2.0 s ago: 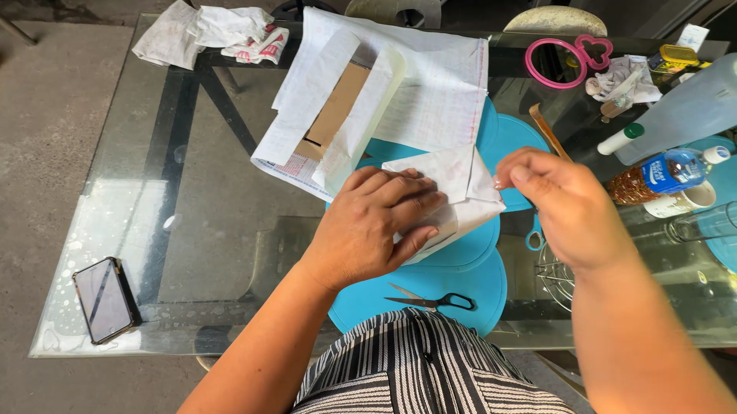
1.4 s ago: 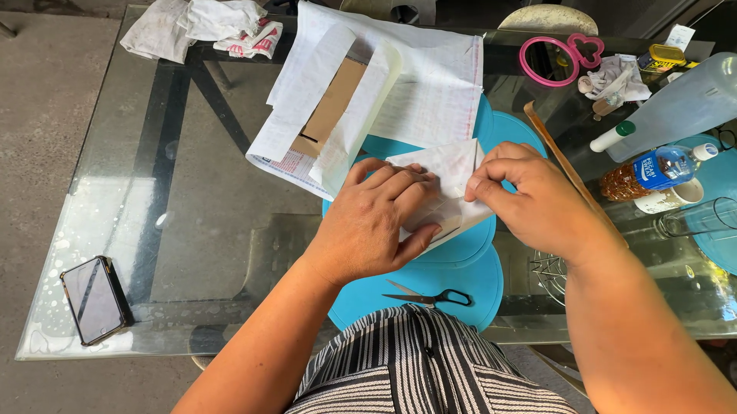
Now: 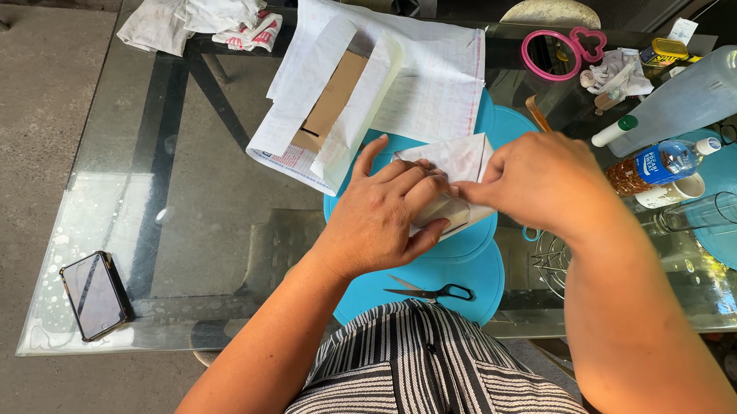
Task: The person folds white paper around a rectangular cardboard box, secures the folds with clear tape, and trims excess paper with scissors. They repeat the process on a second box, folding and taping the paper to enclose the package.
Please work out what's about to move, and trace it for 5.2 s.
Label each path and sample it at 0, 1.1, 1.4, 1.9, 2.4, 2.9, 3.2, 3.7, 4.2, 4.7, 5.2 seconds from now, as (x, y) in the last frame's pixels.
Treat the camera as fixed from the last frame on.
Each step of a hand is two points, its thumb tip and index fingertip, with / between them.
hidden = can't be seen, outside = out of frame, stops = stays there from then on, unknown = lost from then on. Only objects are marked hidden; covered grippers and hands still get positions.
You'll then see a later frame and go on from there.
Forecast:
box wrapped in white paper: (447, 184) (445, 190) (396, 166) (426, 182) (437, 169) (439, 169) (443, 172) (435, 173) (416, 176) (416, 176) (443, 183)
left hand: (443, 226)/(439, 188) (452, 202)/(472, 103) (382, 161)/(372, 69) (404, 192)/(363, 99) (434, 198)/(421, 108) (436, 200)/(421, 110) (438, 205)/(429, 110) (441, 212)/(430, 100) (301, 232)/(287, 197) (352, 258)/(333, 207) (458, 198)/(465, 144)
right hand: (459, 195)/(501, 199) (505, 165)/(477, 165) (455, 248)/(440, 259) (443, 244)/(413, 258) (458, 214)/(468, 167) (439, 204)/(441, 173) (449, 210)/(443, 193) (482, 220)/(498, 187) (454, 311)/(459, 282) (449, 318)/(455, 293) (481, 263)/(496, 242)

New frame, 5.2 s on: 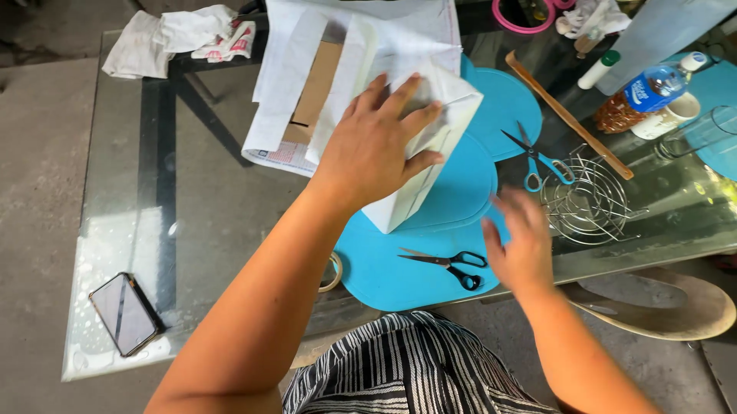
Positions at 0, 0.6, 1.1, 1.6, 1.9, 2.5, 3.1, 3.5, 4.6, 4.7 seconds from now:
box wrapped in white paper: (428, 149) (422, 145) (421, 151) (409, 146) (413, 141) (415, 145) (413, 152) (418, 150) (444, 151) (432, 162)
left hand: (444, 159)/(440, 106) (431, 163)/(421, 120) (429, 176)/(408, 93) (418, 156)/(409, 132) (419, 156)/(400, 118) (417, 164)/(401, 128) (419, 167)/(403, 130) (420, 173)/(410, 88) (356, 235)/(315, 186) (361, 231)/(321, 177)
right hand: (483, 224)/(494, 200) (430, 146)/(437, 123) (475, 151)/(486, 136) (423, 152)/(422, 126) (425, 147)/(421, 137) (434, 135)/(434, 129) (434, 131)/(436, 123) (482, 100)/(487, 101) (452, 210)/(448, 164) (446, 214)/(439, 167)

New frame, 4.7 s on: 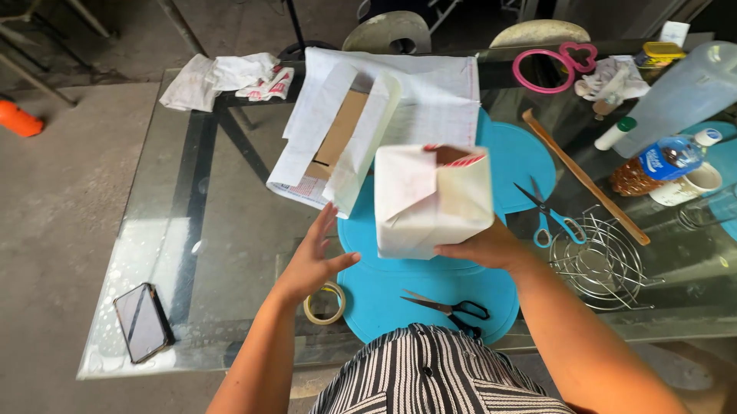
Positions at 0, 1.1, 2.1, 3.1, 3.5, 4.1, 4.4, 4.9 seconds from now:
box wrapped in white paper: (433, 201) (425, 207) (415, 203) (418, 204) (418, 205) stops
left hand: (357, 259)/(327, 205) (420, 211)/(423, 160) (419, 244)/(414, 203) (411, 252)/(407, 210) (413, 255)/(408, 212) (416, 238)/(380, 177) (410, 221)/(381, 167) (394, 207)/(418, 197)
right hand: (440, 253)/(439, 207) (439, 232)/(436, 202) (430, 241)/(432, 208) (447, 245)/(485, 185) (449, 236)/(456, 215) (450, 230)/(485, 187) (460, 207)/(472, 205) (460, 214)/(462, 212)

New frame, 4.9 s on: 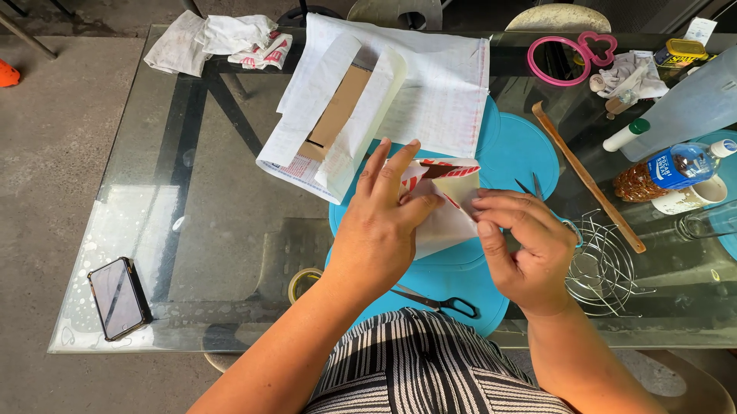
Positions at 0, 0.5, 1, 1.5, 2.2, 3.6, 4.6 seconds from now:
left hand: (409, 205)/(437, 196) (426, 207)/(401, 177) (420, 222)/(422, 207) (431, 237)/(426, 224) (439, 251)/(433, 227) (426, 245)/(428, 211) (333, 294)/(328, 291)
right hand: (481, 217)/(483, 216) (451, 196)/(466, 178) (457, 229)/(461, 219) (439, 237)/(443, 225) (457, 199)/(453, 192) (449, 237)/(443, 225) (475, 256)/(518, 238)

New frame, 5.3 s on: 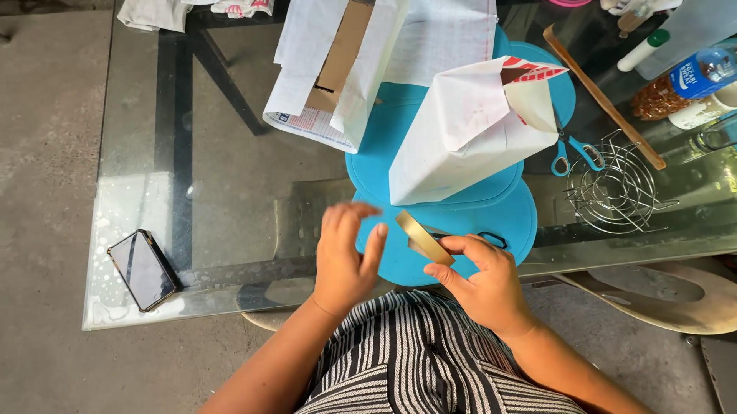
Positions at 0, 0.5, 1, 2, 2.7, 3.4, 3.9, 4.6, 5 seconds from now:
black-handled scissors: (478, 239) (478, 239) (478, 239) (478, 239) (476, 253) (464, 225) (459, 223) (457, 233) (453, 228)
roll of clear tape: (424, 238) (427, 238) (418, 249) (411, 260) (385, 259) (386, 242) (387, 246) (348, 245) (348, 226)
left hand: (383, 227)/(373, 215) (411, 247)/(399, 213) (399, 232)/(397, 227) (409, 249)/(411, 205) (384, 240)/(393, 199) (380, 222)/(400, 183) (384, 227)/(409, 187) (342, 234)/(368, 182) (345, 221)/(355, 179)
right hand: (428, 269)/(441, 244) (422, 274)/(444, 245) (420, 279)/(440, 241) (412, 277)/(431, 224) (499, 262)/(494, 251) (483, 267)/(481, 223) (474, 258)/(475, 223) (481, 251)/(472, 222) (475, 255)/(470, 233)

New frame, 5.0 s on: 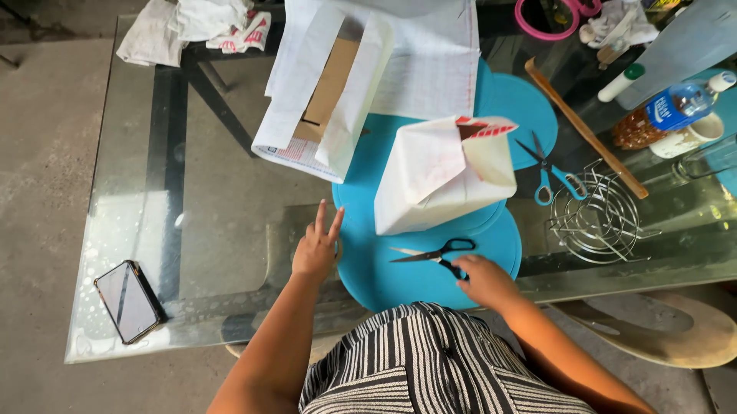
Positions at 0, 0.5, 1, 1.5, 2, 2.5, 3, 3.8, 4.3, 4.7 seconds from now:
box wrapped in white paper: (444, 173) (444, 173) (444, 173) (444, 173) (444, 173) (482, 222) (478, 238) (457, 189) (457, 178) (458, 174)
roll of clear tape: (334, 253) (333, 267) (330, 282) (319, 277) (322, 270) stops
strip of clear tape: hidden hidden hidden hidden hidden (498, 162) (590, 98) (583, 118) (556, 135) hidden
left hand: (332, 248)/(342, 208) (336, 271)/(330, 215) (321, 270)/(313, 219) (294, 243)/(302, 193) (330, 236)/(320, 182) (478, 248)/(474, 158) (462, 234)/(483, 149) (457, 243)/(470, 197) (439, 232)/(478, 198) (437, 228)/(476, 198)
right hand: (459, 283)/(454, 261) (467, 284)/(460, 266) (389, 282)/(347, 282) (366, 280)/(337, 272) (411, 235)/(413, 200) (519, 167)/(517, 161) (588, 142)/(603, 109) (479, 226)/(582, 134) (497, 210)/(530, 167) (518, 160)/(522, 187)

